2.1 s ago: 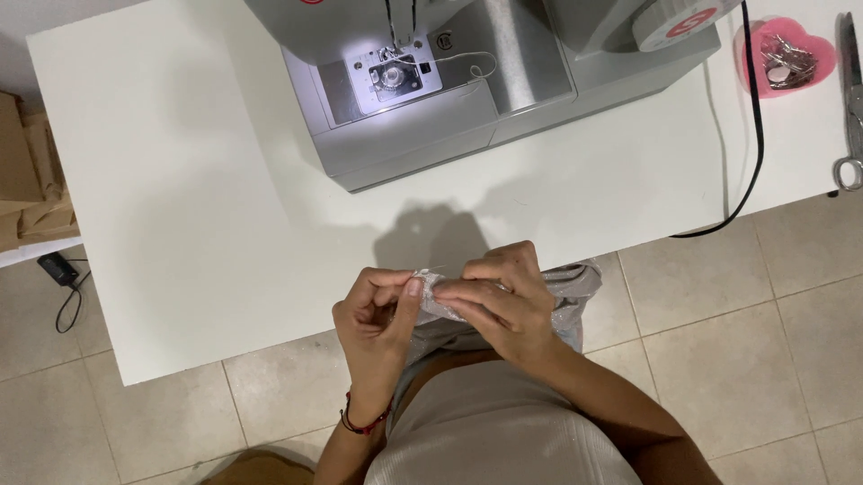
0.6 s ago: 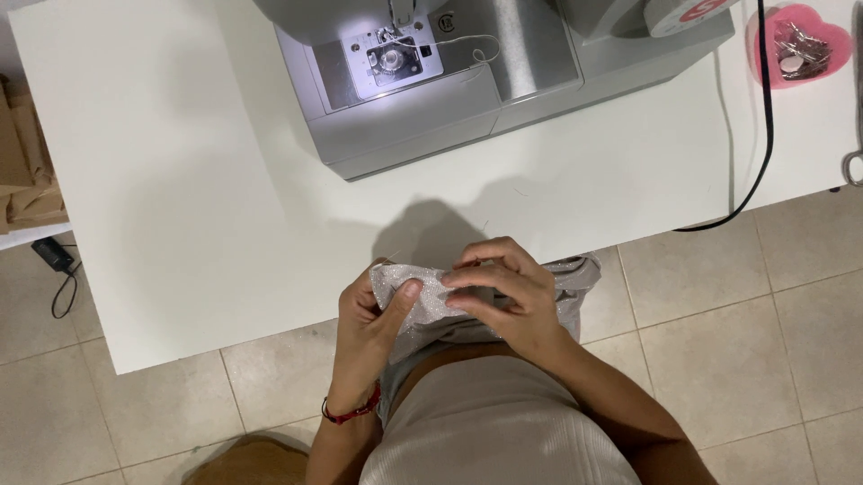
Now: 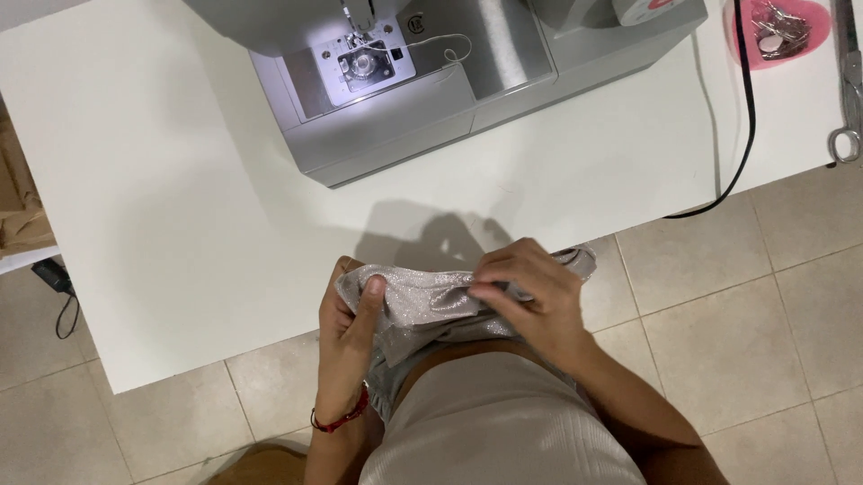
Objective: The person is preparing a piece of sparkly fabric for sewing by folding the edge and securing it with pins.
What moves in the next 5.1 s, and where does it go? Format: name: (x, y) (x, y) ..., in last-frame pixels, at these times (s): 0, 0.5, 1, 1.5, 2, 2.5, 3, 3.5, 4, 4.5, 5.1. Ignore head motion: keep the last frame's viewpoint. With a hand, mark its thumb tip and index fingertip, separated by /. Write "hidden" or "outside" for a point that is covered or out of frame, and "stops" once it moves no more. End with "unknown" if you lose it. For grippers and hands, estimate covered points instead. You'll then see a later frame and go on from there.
sparkly silver-gray fabric: (445, 302) (441, 306) (428, 305) (441, 302) (445, 303) (435, 305) (430, 310) (429, 310) (428, 311) (432, 310) (436, 311)
left hand: (379, 277)/(376, 298) (377, 277)/(374, 295) (369, 270)/(376, 289) (369, 275)/(372, 294) (371, 278)/(373, 295) (365, 276)/(366, 295) (364, 276)/(365, 297) (360, 278)/(361, 301) (359, 279)/(362, 298) (358, 280)/(358, 303) (372, 304)/(373, 324)
right hand: (482, 278)/(485, 273) (447, 299)/(454, 276) (437, 303)/(448, 288) (455, 274)/(468, 266) (498, 218)/(497, 218) (447, 302)/(456, 276) (440, 311)/(453, 291) (444, 310)/(455, 289) (443, 305)/(452, 296) (452, 297)/(452, 282) (461, 295)/(460, 287)

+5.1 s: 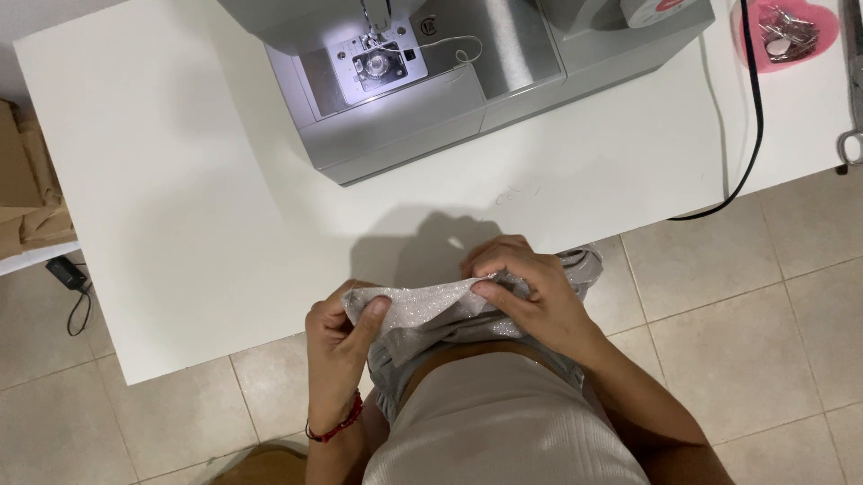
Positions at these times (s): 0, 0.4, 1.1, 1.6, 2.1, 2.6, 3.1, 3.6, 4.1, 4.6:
sparkly silver-gray fabric: (445, 306) (436, 327) (442, 327) (514, 309) (513, 298) (488, 282) (491, 290) (492, 295) (453, 298) (462, 294)
metal sewing pin: hidden hidden hidden hidden hidden (769, 20) (786, 24) (785, 32) (463, 311) (457, 307)
left hand: (383, 297)/(383, 317) (391, 339)/(393, 333) (418, 335)/(420, 343) (450, 327)/(449, 342) (458, 316)/(455, 332) (433, 270)/(434, 290) (435, 282)/(436, 299) (440, 285)/(441, 301) (440, 287)/(449, 300) (453, 305)/(461, 295)
right hand: (470, 290)/(469, 282) (463, 308)/(464, 302) (462, 324)/(459, 305) (599, 227)/(594, 217) (774, 17)/(785, 12) (780, 23)/(784, 19) (806, 39)/(803, 35) (801, 50)/(801, 28) (462, 316)/(475, 301) (454, 314)/(477, 299)

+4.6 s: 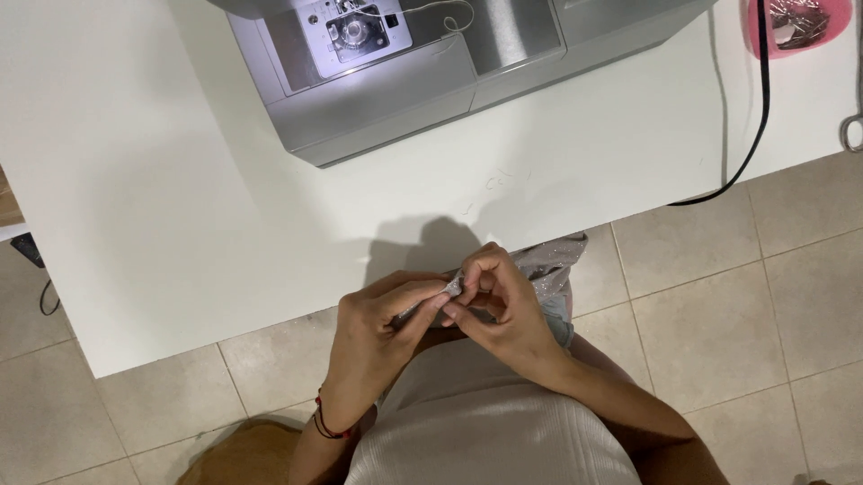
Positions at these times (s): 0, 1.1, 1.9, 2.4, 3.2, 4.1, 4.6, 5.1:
sparkly silver-gray fabric: (453, 288) (445, 297) (446, 311) (479, 302) (510, 295) (504, 294) (508, 298) (513, 297)
left hand: (444, 300)/(452, 290) (431, 289)/(423, 272) (426, 315)/(430, 292) (451, 320)/(446, 332) (455, 351)/(444, 363) (443, 355)/(435, 364) (453, 358)/(444, 369) (453, 360)/(446, 368)
right hand: (445, 307)/(469, 292) (445, 318)/(473, 307) (458, 322)/(458, 309) (498, 287)/(492, 281) (569, 250)/(570, 250) (519, 303)/(515, 293) (538, 290)/(533, 282) (537, 285)/(531, 281)

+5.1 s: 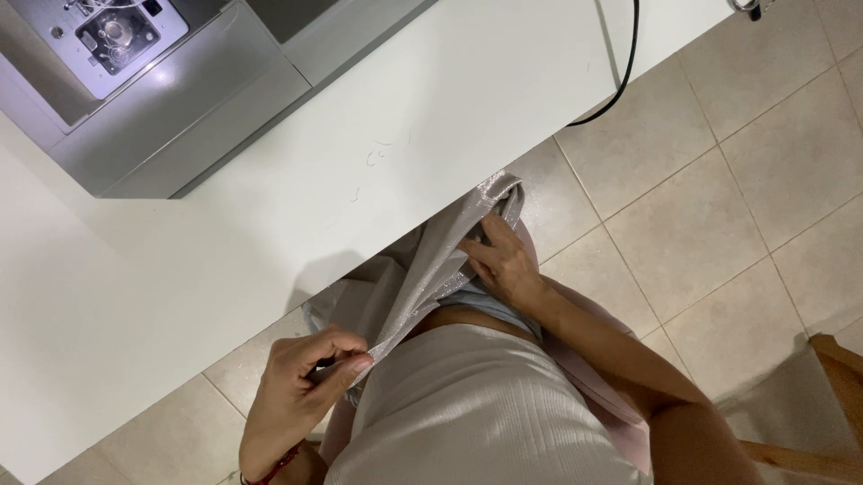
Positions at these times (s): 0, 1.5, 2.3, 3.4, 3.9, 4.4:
sparkly silver-gray fabric: (431, 269) (420, 335) (351, 301) (370, 320) (374, 306) (370, 308)
left hand: (370, 359)/(364, 370) (291, 418)/(294, 416) (316, 370)/(319, 366) (329, 377)/(350, 385) (332, 382)/(355, 378) (332, 378)/(355, 366)
right hand: (465, 246)/(455, 244) (523, 295)/(546, 293) (360, 353)/(358, 341) (379, 284)/(379, 281) (378, 324)/(380, 319) (382, 329)/(374, 309)

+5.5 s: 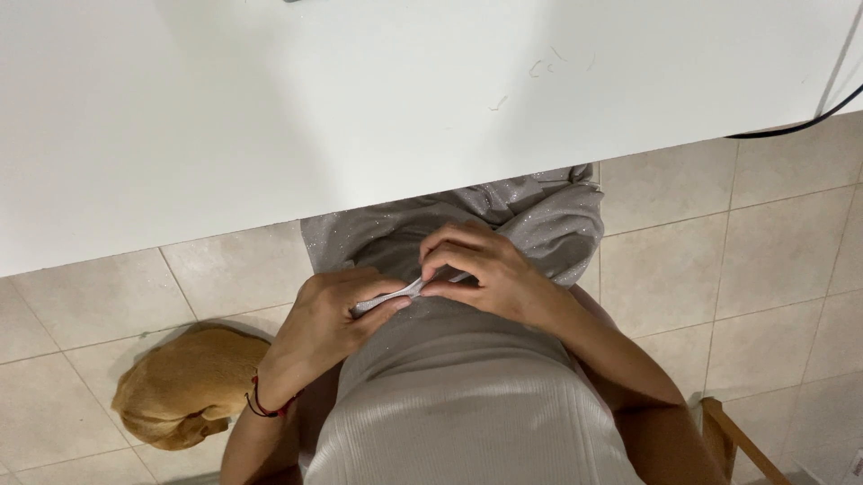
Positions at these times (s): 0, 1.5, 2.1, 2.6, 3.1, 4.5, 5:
sparkly silver-gray fabric: (445, 220) (459, 249) (459, 239) (452, 236) (461, 239) (471, 247) (472, 247)
left hand: (398, 299)/(414, 295) (400, 280)/(402, 283) (408, 278)/(395, 285) (406, 277)/(401, 284) (408, 279)/(396, 284) (410, 287)/(397, 291) (411, 286)/(399, 289)
right hand: (419, 292)/(425, 282) (484, 259)/(487, 239) (468, 270)/(469, 267) (464, 267)/(461, 263) (481, 257)/(479, 255) (504, 243)/(503, 241) (509, 239)/(509, 235)

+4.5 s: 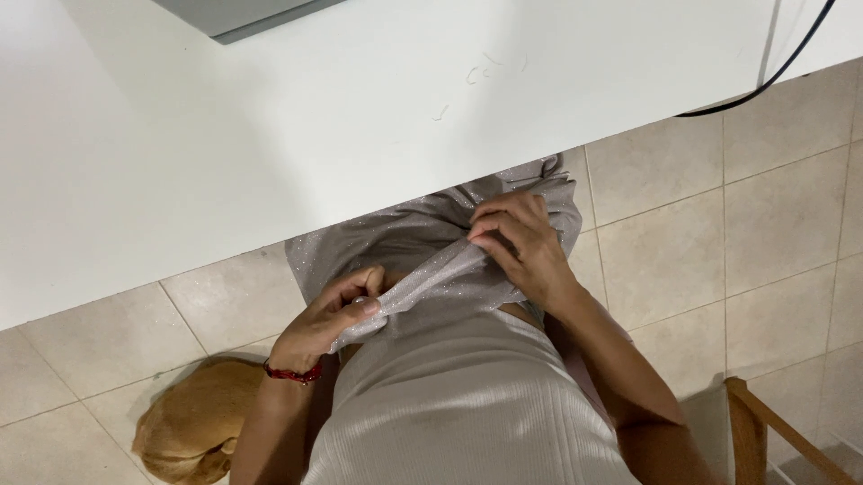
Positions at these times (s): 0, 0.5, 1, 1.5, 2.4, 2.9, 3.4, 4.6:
sparkly silver-gray fabric: (437, 252) (438, 252) (425, 245) (416, 250) (403, 245) stops
left hand: (381, 297)/(372, 302) (382, 297)/(373, 301) (387, 311)/(374, 318) (386, 316)/(373, 324) (372, 311)/(375, 304) stops
right hand: (468, 244)/(467, 242) (472, 240)/(472, 235) (450, 254)/(445, 244) (423, 264)/(423, 255) (405, 291)/(404, 286) (403, 284)/(401, 284) (401, 285)/(433, 290) (402, 288)/(397, 287)

